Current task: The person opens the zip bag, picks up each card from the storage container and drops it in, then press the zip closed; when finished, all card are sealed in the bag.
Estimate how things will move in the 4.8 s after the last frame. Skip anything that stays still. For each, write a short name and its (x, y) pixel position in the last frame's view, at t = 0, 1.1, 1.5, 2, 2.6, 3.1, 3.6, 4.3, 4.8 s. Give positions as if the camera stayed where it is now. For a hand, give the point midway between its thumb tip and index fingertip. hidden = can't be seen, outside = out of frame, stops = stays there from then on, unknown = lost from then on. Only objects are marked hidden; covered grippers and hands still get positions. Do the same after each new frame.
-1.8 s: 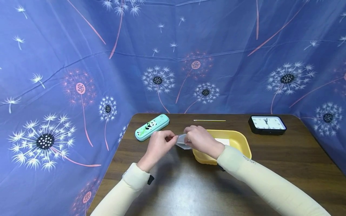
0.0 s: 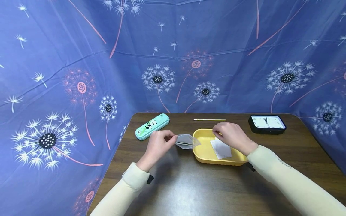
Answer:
white paper card: (222, 149) (220, 148) (221, 148) (222, 148) (223, 149) (221, 148) (212, 135) (195, 143) (188, 144)
right hand: (219, 134) (227, 146) (229, 148) (230, 145) (231, 142) (228, 142) (223, 134) (209, 140) (202, 145)

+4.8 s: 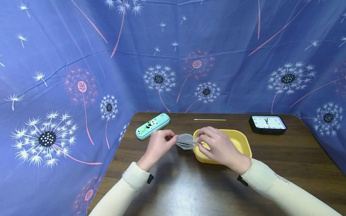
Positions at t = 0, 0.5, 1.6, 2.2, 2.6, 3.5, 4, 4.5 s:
right hand: (203, 144) (198, 142) (192, 142) (193, 143) (191, 143) (217, 135) (222, 143) (224, 148)

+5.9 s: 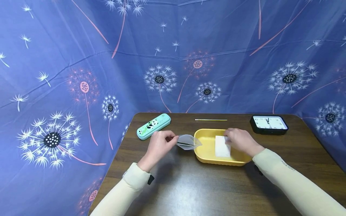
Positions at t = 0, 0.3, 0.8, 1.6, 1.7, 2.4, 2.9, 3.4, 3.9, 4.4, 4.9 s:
white paper card: (223, 146) (222, 144) (219, 141) (204, 145) hidden (191, 144) (188, 141) hidden hidden hidden hidden
right hand: (230, 141) (231, 139) (229, 139) (219, 137) (217, 138) (204, 145) (198, 143) (192, 142) (192, 141) (192, 141) (196, 143)

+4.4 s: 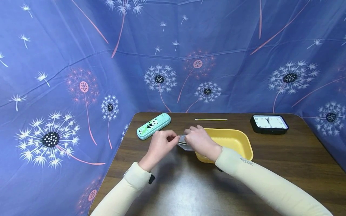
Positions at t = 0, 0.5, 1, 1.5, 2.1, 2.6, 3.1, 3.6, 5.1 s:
clear plastic zip bag: (184, 143) (186, 143) (186, 142) (181, 139) (177, 144) (175, 146) stops
left hand: (182, 139) (181, 139) (180, 138) (174, 134) (169, 136) (168, 136) (168, 137) (169, 137) (164, 137)
right hand: (192, 141) (196, 143) (196, 146) (194, 142) (189, 135) (189, 136) (181, 136) (171, 137) (194, 137)

